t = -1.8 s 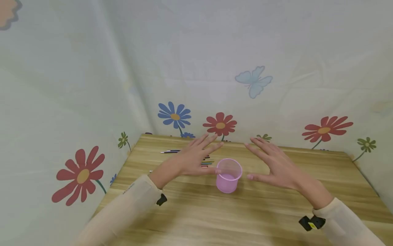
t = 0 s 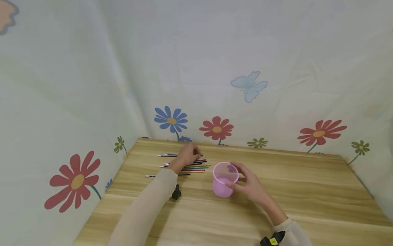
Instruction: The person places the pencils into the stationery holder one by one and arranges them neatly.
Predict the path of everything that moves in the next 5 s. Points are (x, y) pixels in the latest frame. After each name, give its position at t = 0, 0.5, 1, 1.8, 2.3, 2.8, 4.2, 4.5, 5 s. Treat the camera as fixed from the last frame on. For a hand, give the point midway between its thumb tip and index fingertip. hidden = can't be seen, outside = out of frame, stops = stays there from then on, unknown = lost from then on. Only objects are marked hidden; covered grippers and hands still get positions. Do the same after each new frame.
dark blue striped pencil: (179, 155) (182, 157) (183, 152) (213, 138) (225, 150) (226, 163) (225, 168) stops
left hand: (196, 154) (196, 154) (196, 147) (213, 124) (222, 136) (221, 146) (222, 151) (222, 152) (206, 145)

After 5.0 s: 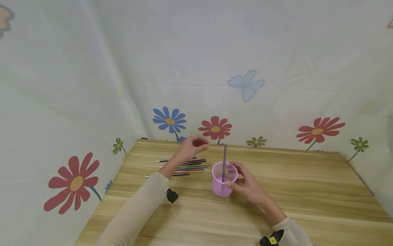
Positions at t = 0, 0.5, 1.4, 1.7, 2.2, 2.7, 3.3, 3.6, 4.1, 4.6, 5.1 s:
black striped pencil: (176, 160) (176, 160) (176, 160) (176, 159) (176, 160) (174, 149) (189, 142) (202, 148) (215, 156) stops
left hand: (205, 145) (192, 150) (187, 155) (187, 156) (187, 155) (182, 142) (193, 131) (203, 134) (212, 140) stops

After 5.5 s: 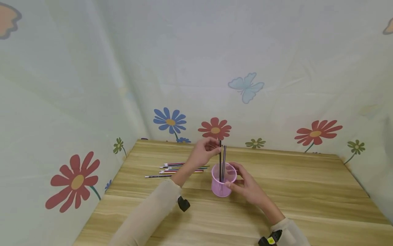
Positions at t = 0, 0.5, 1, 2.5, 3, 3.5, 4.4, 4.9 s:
left hand: (216, 147) (219, 151) (220, 151) (199, 155) (197, 158) stops

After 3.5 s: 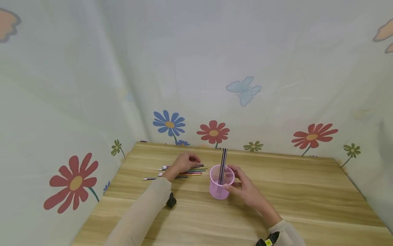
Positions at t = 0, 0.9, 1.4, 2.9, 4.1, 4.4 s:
red striped pencil: (183, 165) (183, 164) (183, 165) (210, 148) (218, 170) (219, 171)
left hand: (195, 161) (196, 163) (196, 163) (209, 131) (216, 151) (216, 151)

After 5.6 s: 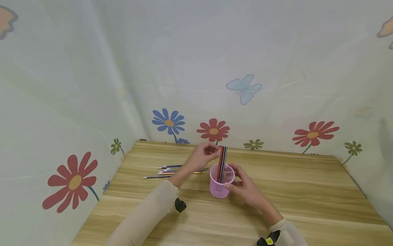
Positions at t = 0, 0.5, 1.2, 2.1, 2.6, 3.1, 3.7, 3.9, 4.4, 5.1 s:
dark green striped pencil: (181, 165) (181, 165) (181, 165) (181, 165) (181, 165) (181, 166) (181, 166) (181, 166) (182, 161) (190, 151)
left hand: (215, 151) (198, 148) (195, 161) (195, 162) (195, 163) (195, 162) (195, 162) (194, 162) (196, 154) (202, 143)

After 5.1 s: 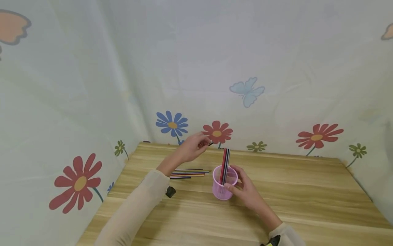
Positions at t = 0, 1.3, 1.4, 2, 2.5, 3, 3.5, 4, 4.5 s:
dark green striped pencil: (193, 153) (219, 156) (219, 158) (219, 166) (221, 170) stops
left hand: (205, 145) (215, 140) (214, 140) (216, 149) (220, 152) (221, 155) (218, 156) (204, 157) (195, 164)

